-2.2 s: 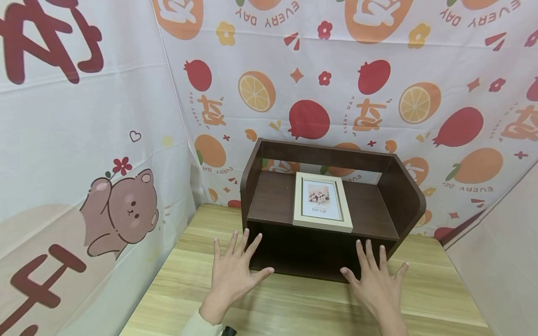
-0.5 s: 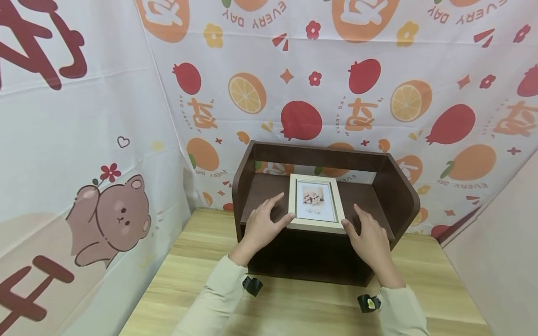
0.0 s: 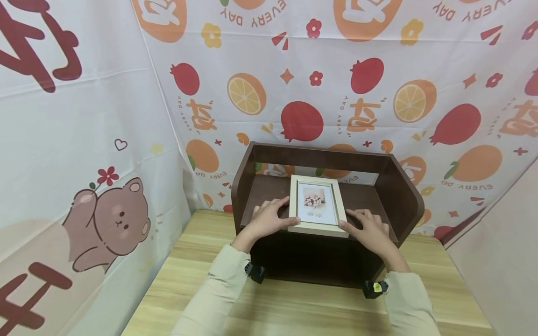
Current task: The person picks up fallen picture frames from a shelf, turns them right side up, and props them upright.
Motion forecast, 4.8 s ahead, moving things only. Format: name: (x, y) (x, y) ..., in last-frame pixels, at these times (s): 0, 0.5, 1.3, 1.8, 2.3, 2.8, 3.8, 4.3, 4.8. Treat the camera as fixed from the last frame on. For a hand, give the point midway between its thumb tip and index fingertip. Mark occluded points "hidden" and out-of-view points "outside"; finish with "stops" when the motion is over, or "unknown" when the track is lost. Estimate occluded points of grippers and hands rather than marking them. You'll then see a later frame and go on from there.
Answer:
light wooden picture frame: (317, 204) (317, 205) (319, 202) (319, 198) (323, 190) (323, 188) (325, 190) (328, 194) (329, 192)

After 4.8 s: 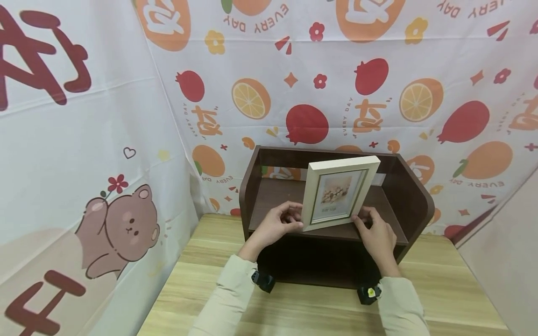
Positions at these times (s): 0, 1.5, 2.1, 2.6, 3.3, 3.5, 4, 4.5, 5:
light wooden picture frame: (336, 194) (339, 192) (341, 192) (340, 192) (340, 193) (340, 193) (347, 192) (359, 195) (363, 195)
left hand: (290, 216) (298, 226) (296, 224) (296, 226) (297, 226) (298, 227) (311, 227) (328, 230) (336, 231)
right hand: (342, 213) (345, 208) (340, 178) (314, 174) (313, 174) (315, 175) (332, 177) (347, 182) (355, 181)

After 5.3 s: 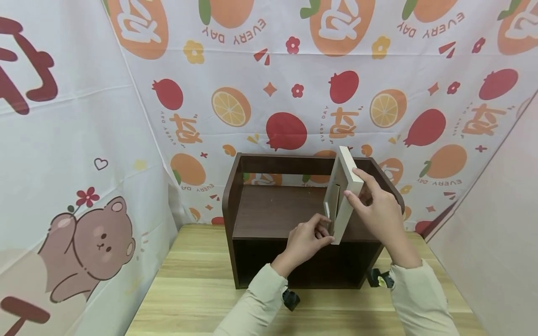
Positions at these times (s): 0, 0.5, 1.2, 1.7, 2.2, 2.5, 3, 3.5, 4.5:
light wooden picture frame: (341, 195) (342, 192) (342, 191) (342, 191) (340, 191) (341, 191) (335, 191) (326, 192) (325, 193)
left hand: (320, 231) (321, 229) (321, 227) (318, 224) (309, 222) (303, 221) (293, 220) (287, 223) (287, 222)
right hand: (337, 181) (337, 178) (338, 175) (339, 176) (338, 176) (336, 175) (324, 176) (306, 179) (308, 178)

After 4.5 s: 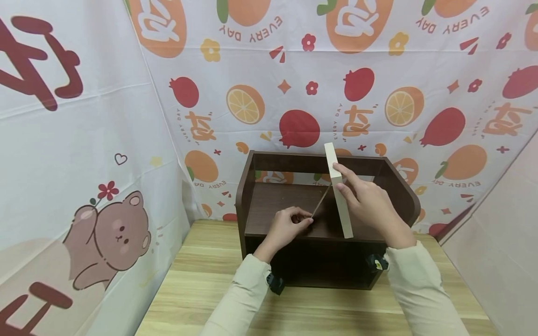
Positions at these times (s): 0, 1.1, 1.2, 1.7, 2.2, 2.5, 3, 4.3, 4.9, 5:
light wooden picture frame: (339, 191) (337, 191) (337, 191) (336, 192) (337, 192) (337, 192) (336, 191) (333, 192) (328, 194) (328, 194)
left hand: (299, 219) (293, 208) (293, 208) (296, 216) (317, 225) (320, 225) (324, 225) (305, 225) (291, 223) (289, 222)
right hand: (322, 176) (314, 170) (314, 170) (314, 171) (314, 171) (314, 171) (313, 170) (315, 159) (333, 155) (335, 155)

